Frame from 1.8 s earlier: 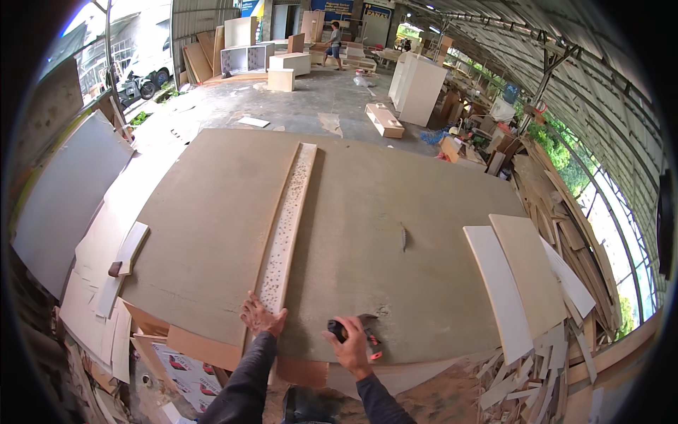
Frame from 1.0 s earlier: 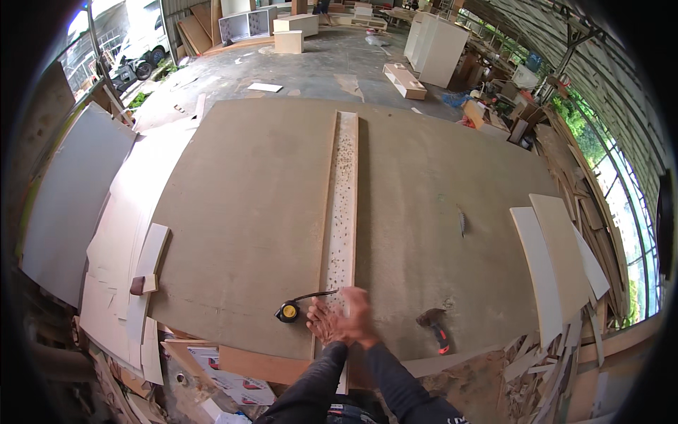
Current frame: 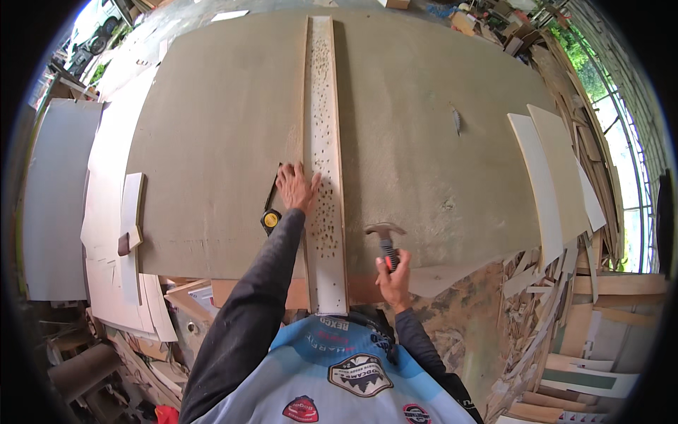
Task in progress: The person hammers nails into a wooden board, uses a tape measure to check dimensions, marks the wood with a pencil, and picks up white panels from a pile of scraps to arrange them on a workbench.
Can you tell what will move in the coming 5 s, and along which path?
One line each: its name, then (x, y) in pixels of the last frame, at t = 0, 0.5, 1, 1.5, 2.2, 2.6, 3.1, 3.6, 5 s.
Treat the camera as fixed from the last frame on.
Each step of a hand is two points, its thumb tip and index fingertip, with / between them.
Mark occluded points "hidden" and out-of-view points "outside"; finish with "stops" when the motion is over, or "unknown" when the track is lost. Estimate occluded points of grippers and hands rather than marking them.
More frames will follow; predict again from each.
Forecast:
claw hammer with red and black handle: (388, 246) (343, 253) (345, 250) (334, 256) (343, 155) (322, 121) (315, 117) (320, 104) (330, 64)
right hand: (380, 257)/(389, 253) (339, 268)/(344, 250) (343, 259)/(344, 249) (338, 266)/(344, 256) (341, 172)/(350, 175) (324, 135)/(336, 137) (319, 128)/(331, 132) (322, 124)/(334, 129) (325, 73)/(334, 80)

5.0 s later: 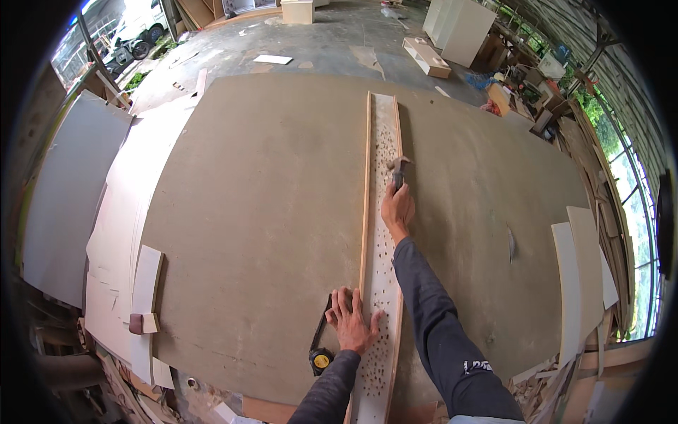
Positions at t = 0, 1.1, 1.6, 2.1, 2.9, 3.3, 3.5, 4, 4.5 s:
claw hammer with red and black handle: (398, 175) (401, 163) (363, 296) (296, 337) stops
left hand: (377, 314)/(353, 292) (380, 314)/(356, 292) (364, 305)/(342, 285) (355, 291)/(332, 272) (453, 336)/(451, 323) (533, 348)/(538, 338) (563, 343)/(567, 336) (585, 329)/(589, 323) (582, 314)/(592, 301)
right hand: (388, 181)/(394, 188) (393, 169)/(402, 176) (355, 309)/(363, 297) (367, 358)/(367, 343) outside outside outside outside (527, 410)/(523, 412)

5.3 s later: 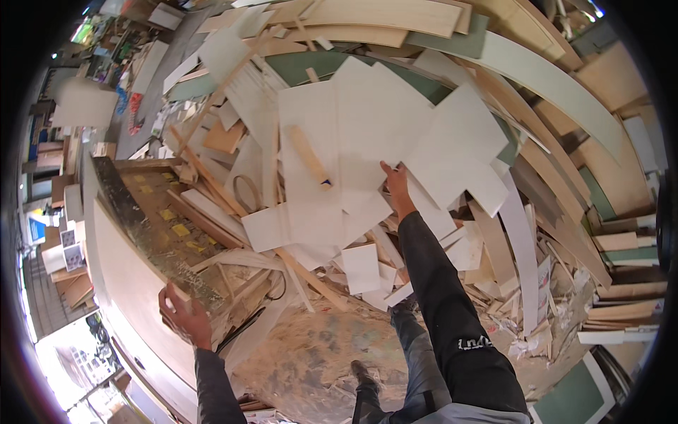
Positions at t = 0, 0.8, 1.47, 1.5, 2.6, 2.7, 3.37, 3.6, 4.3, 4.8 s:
large white rectangular panel: (377, 129) (466, 264) outside outside outside outside (190, 404) (186, 396) (183, 395) (200, 400)
left hand: (193, 299)/(170, 280) (198, 290)/(171, 272) outside outside outside outside outside/(210, 423) (204, 418)/(205, 417) (197, 413)/(199, 410) (198, 422)/(200, 416)
right hand: (386, 163)/(393, 167) (521, 264)/(519, 262) outside outside (218, 410)/(232, 409) (213, 408)/(227, 407) (196, 400)/(199, 396) (197, 394)/(195, 391) (188, 408)/(192, 404) outside

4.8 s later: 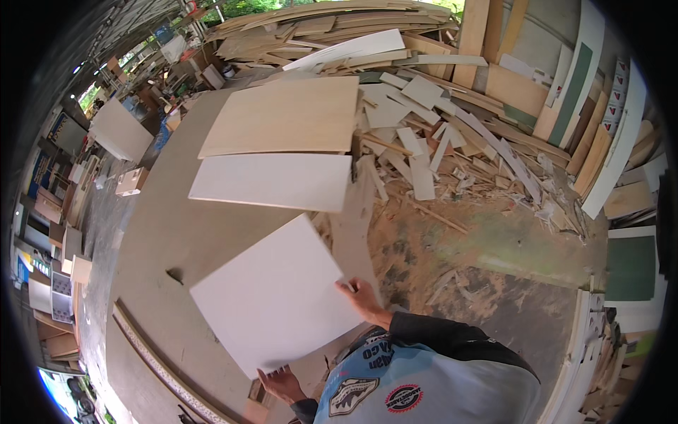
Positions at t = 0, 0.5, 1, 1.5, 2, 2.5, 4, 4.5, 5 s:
large white rectangular panel: (279, 297) (396, 218) (462, 227) (450, 172) (379, 129) (366, 147) stops
squarish white panel: (422, 91) (422, 91) (422, 91) (422, 91) (422, 91) (422, 91) (367, 80) (374, 81) (354, 102)
left hand: (259, 370)/(263, 360) (368, 230)/(357, 219) (386, 131)/(379, 129) (354, 115)/(330, 97) (349, 117)/(331, 94) (346, 115)/(331, 93) (354, 116)/(332, 93) (353, 115)/(332, 94) (349, 112)/(333, 90)
right hand: (337, 284)/(346, 293) (460, 245)/(451, 250) (491, 246)/(480, 249) (485, 175)/(476, 182) (420, 116)/(417, 121) (423, 126)/(427, 127) (386, 75)/(386, 73) (391, 72)/(392, 72) (376, 101)/(376, 105)

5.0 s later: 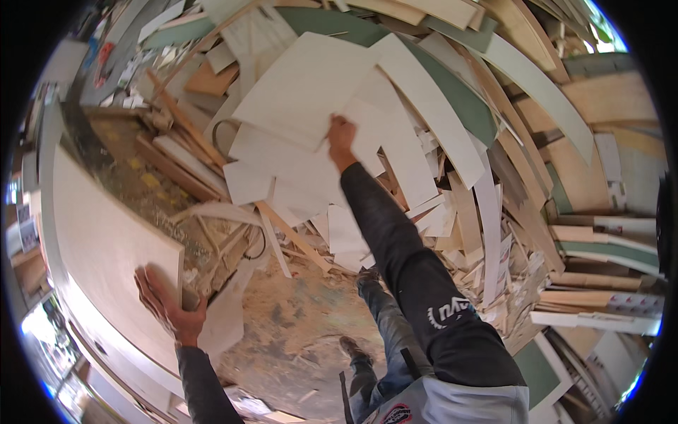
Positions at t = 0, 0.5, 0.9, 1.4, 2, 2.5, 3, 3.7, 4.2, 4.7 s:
wide white plank: (398, 140) (402, 134) (410, 148) (416, 213) (412, 193) (425, 170) stops
long narrow white plank: (434, 104) (434, 104) (434, 104) (434, 104) (434, 104) (434, 104) (438, 126) (475, 218) (454, 179) (455, 165)
left hand: (197, 288)/(151, 259) (190, 295)/(151, 263) (188, 291)/(148, 262) (189, 291)/(148, 265) (188, 292)/(147, 266) (182, 296)/(148, 267) (180, 296)/(148, 268) (183, 296)/(149, 266) stops
right hand: (342, 112)/(336, 123) (412, 175)/(433, 169) (415, 192)/(431, 180) (445, 259)/(442, 269) (412, 250)/(400, 263) (453, 175)/(470, 167) (440, 184)/(466, 161) (440, 262)/(459, 255) (429, 222)/(457, 212) (442, 165)/(462, 158)

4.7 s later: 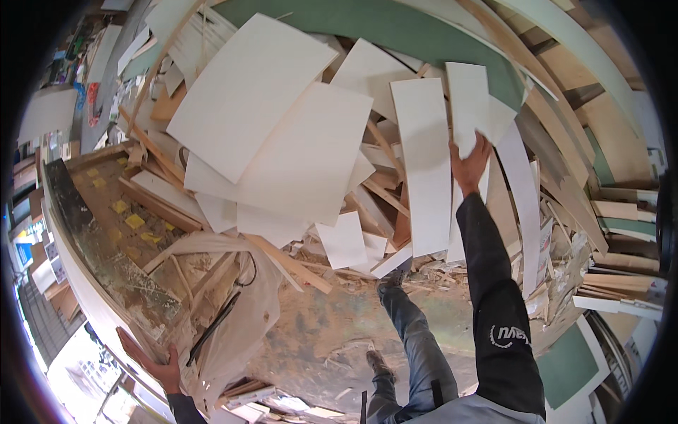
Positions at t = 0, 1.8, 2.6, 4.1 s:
wide white plank: (426, 164) outside outside (200, 413)
long narrow white plank: (469, 143) (457, 307) hidden hidden
left hand: (168, 346)/(123, 331) (221, 404)/(196, 358) outside (212, 423)/(211, 418)
right hand: (452, 145)/(477, 132) (472, 385)/(481, 368) outside/(307, 422) (213, 415)/(193, 412)

